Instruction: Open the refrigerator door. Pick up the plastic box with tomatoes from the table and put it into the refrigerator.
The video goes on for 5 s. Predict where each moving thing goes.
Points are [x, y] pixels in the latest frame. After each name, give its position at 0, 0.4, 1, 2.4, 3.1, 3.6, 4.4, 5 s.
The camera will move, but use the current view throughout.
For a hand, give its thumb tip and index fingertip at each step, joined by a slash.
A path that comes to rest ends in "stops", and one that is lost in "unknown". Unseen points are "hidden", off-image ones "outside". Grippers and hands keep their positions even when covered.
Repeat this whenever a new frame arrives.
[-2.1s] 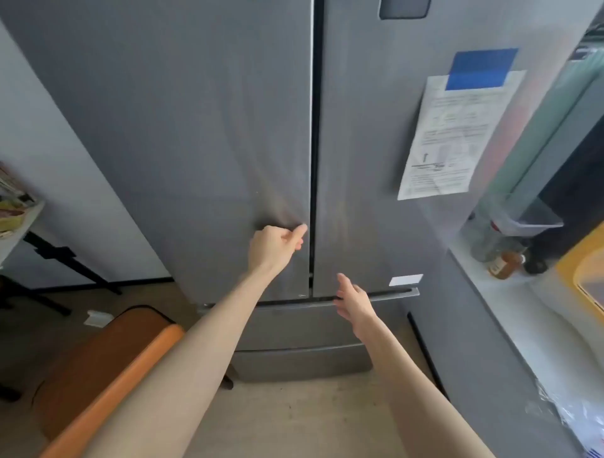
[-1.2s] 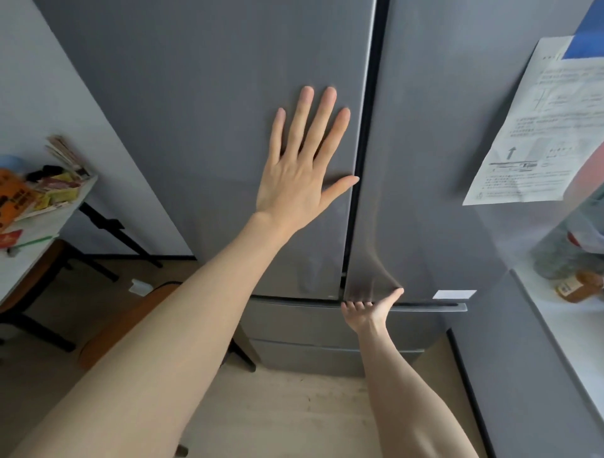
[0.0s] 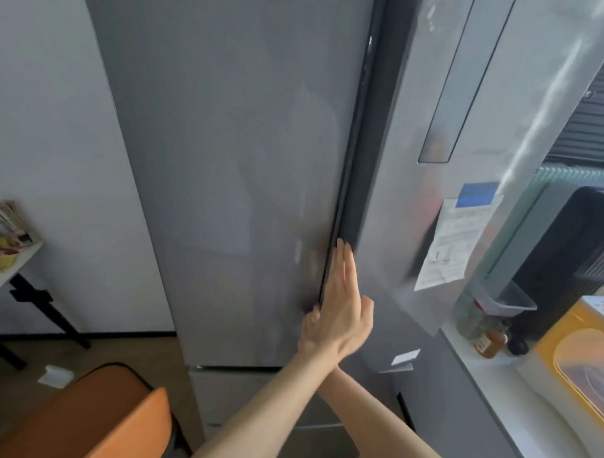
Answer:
right refrigerator door: [444, 179] [483, 177] [550, 210] [545, 249] [561, 256] [567, 260] hidden hidden
left refrigerator door: [231, 179] [231, 179] [229, 160] [84, 217] outside outside outside outside
left hand: [357, 296]/[345, 246] [360, 282]/[365, 274] [327, 261]/[337, 238] [262, 340]/[260, 324] [184, 376]/[214, 342] [165, 380]/[208, 347] outside unknown

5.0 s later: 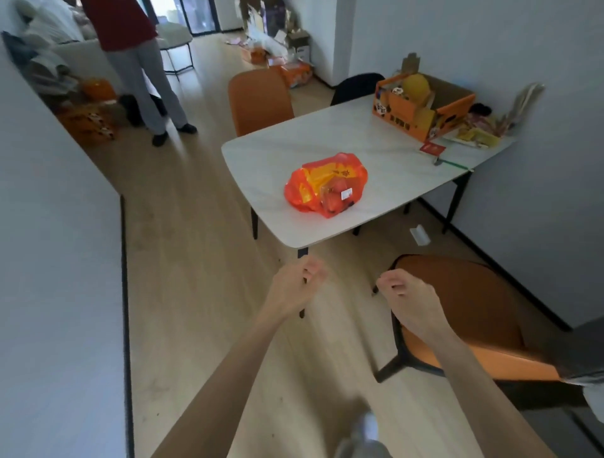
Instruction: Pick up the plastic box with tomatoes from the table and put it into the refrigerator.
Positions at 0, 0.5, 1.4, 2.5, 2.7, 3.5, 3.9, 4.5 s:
clear plastic box of tomatoes: [339, 195] [339, 195] [340, 194] [338, 171] [337, 157] [349, 204] [397, 333] outside
left hand: [325, 272]/[324, 267] [336, 197]/[331, 196] [341, 191]/[326, 181] [330, 159]/[322, 152] [321, 133]/[322, 147] [330, 178]/[338, 189] [372, 284]/[382, 300] outside
right hand: [380, 280]/[377, 281] [345, 194]/[346, 192] [354, 190]/[351, 171] [348, 159]/[352, 156] [349, 133]/[343, 144] [376, 179]/[364, 187] [443, 325]/[423, 324] outside

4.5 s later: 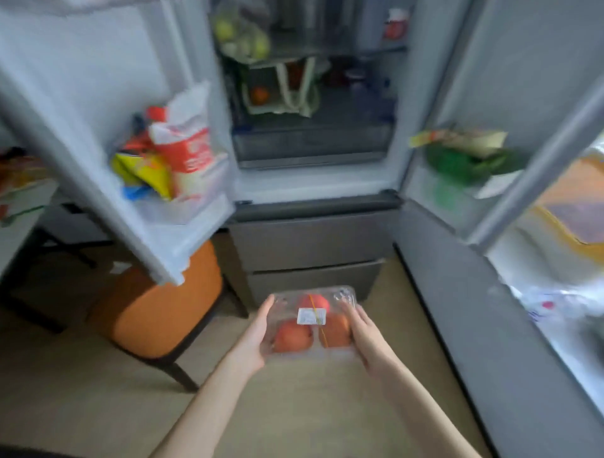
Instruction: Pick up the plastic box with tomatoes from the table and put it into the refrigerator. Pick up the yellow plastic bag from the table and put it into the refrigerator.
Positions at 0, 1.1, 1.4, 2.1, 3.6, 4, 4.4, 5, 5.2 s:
clear plastic box of tomatoes: [311, 324] [321, 65] [308, 26] [293, 20] hidden hidden hidden hidden hidden
left hand: [275, 295]/[291, 306] [305, 61]/[304, 71] [301, 27]/[294, 37] [292, 24]/[290, 32] outside outside outside outside outside
right hand: [338, 302]/[329, 310] [332, 44]/[346, 50] [304, 40]/[319, 19] [295, 34]/[304, 22] [52, 424]/[52, 426] outside outside outside outside

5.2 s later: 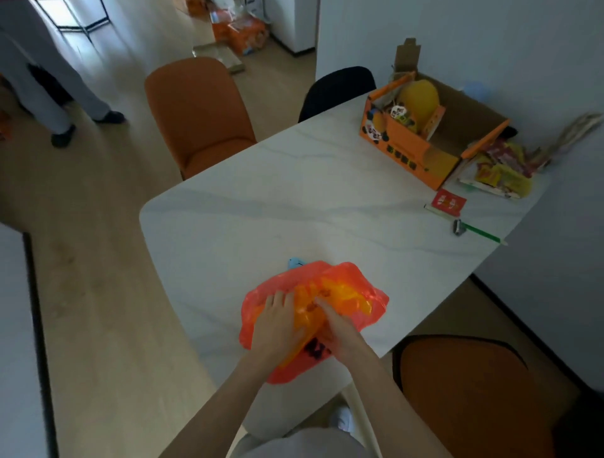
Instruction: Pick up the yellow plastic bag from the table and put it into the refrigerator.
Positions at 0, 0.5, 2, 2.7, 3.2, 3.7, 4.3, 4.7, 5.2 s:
yellow plastic bag: [319, 304] [328, 311] [316, 326] [318, 343] [323, 376] [323, 386] outside outside hidden
red plastic bag: [308, 317] [300, 311] [294, 296] stops
left hand: [308, 317]/[295, 291] [303, 321]/[306, 320] unknown
right hand: [309, 296]/[315, 305] [301, 311]/[307, 319] [325, 288]/[313, 294] [326, 286]/[316, 291] [313, 310]/[311, 295] [324, 340]/[320, 319] outside outside unknown

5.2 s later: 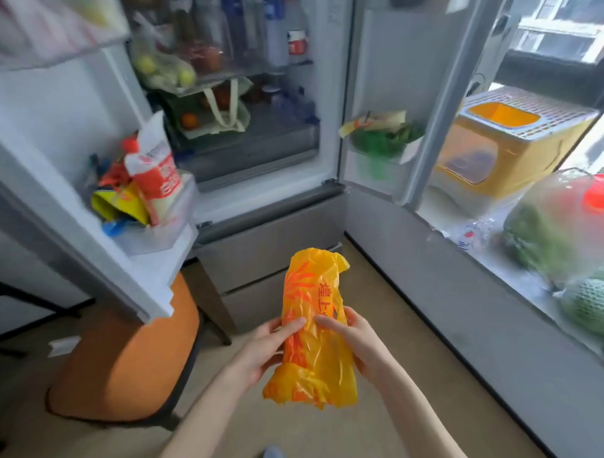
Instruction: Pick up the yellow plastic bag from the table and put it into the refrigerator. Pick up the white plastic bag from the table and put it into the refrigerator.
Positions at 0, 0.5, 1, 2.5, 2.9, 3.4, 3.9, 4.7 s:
yellow plastic bag: [313, 328] [319, 196] [284, 137] [260, 100] [265, 98] [265, 98] hidden hidden
left hand: [308, 320]/[302, 316] [315, 191]/[310, 200] [283, 131]/[278, 147] [261, 116]/[257, 101] [264, 114]/[257, 103] [278, 209]/[273, 203] [235, 379]/[215, 382] outside
right hand: [311, 314]/[325, 306] [322, 190]/[327, 192] [292, 139]/[289, 136] [270, 125]/[260, 110] [279, 123]/[270, 112] [294, 195]/[285, 189] [248, 345]/[232, 345] outside

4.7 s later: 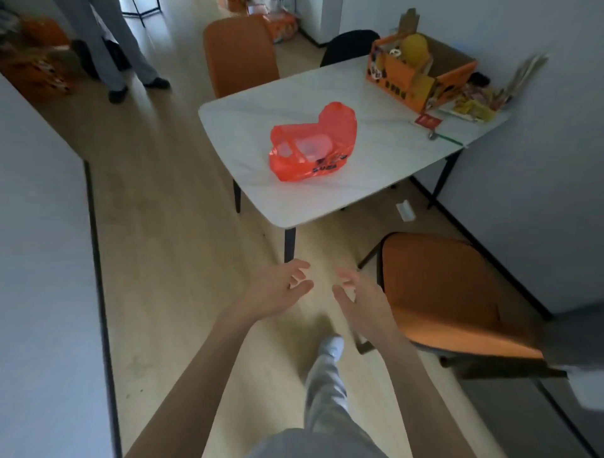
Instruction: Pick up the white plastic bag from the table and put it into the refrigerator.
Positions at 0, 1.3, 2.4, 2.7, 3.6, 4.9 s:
white plastic bag: [310, 147] [311, 143] [305, 96] [308, 97] [329, 66] [315, 117]
red plastic bag: [313, 146] [311, 144] [300, 111] [301, 110] [311, 105] [311, 105]
left hand: [310, 281]/[308, 267] [306, 153]/[301, 138] [304, 111]/[303, 98] [309, 97]/[311, 96] [313, 32]/[325, 51] [300, 98]/[312, 105]
right hand: [334, 286]/[334, 271] [315, 141]/[317, 140] [333, 92]/[318, 114] [322, 101]/[312, 119] [358, 62]/[346, 69] [333, 103]/[336, 122]

